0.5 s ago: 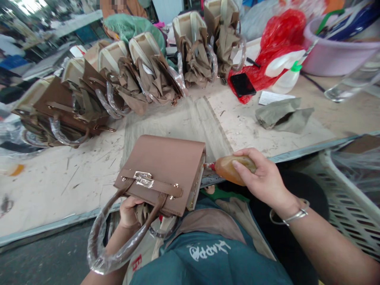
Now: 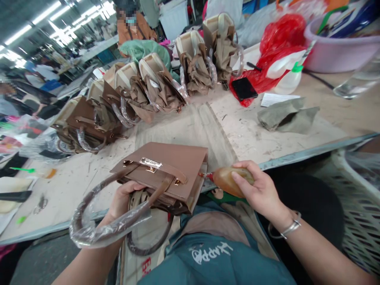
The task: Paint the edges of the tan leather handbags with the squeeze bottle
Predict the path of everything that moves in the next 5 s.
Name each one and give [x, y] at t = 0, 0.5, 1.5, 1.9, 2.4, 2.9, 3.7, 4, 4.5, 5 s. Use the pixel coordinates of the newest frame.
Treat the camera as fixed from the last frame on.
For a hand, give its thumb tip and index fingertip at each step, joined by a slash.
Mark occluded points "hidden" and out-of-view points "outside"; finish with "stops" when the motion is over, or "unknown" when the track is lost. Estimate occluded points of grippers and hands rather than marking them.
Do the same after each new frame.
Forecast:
tan leather handbag: [163, 176] [169, 168] [190, 141] [191, 141] [192, 139] [191, 138] [191, 139] [192, 138] [195, 136] [195, 136]
amber squeeze bottle with red nozzle: [230, 180] [232, 178] [235, 176] [235, 179] [239, 173] [238, 170] [240, 166] [245, 159] [244, 155] [243, 153]
left hand: [142, 185]/[143, 179] [147, 168]/[154, 162] [184, 121]/[194, 127] [186, 120]/[194, 124] [185, 118]/[192, 117] [187, 116]/[194, 117] [187, 116]/[193, 115] [189, 113]/[195, 113] [192, 111]/[199, 110] [192, 110]/[199, 109]

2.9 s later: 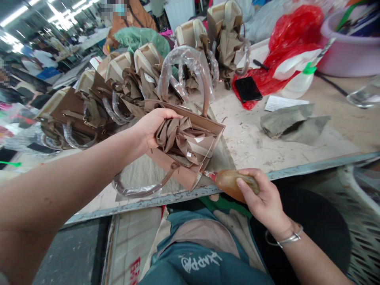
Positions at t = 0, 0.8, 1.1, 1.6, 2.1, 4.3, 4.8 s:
amber squeeze bottle with red nozzle: [235, 183] [237, 179] [242, 171] [242, 166] [241, 164] [257, 145] [265, 141]
left hand: [180, 119]/[189, 121] [180, 119]/[187, 117] [183, 116]/[190, 115] [186, 113]/[195, 112] [187, 112]/[195, 111] unknown
right hand: [241, 181]/[242, 173] [244, 170]/[244, 167] [248, 167]/[249, 161] [246, 163]/[247, 157] [246, 167]/[245, 159] [263, 156]/[264, 146] [266, 152]/[274, 143]

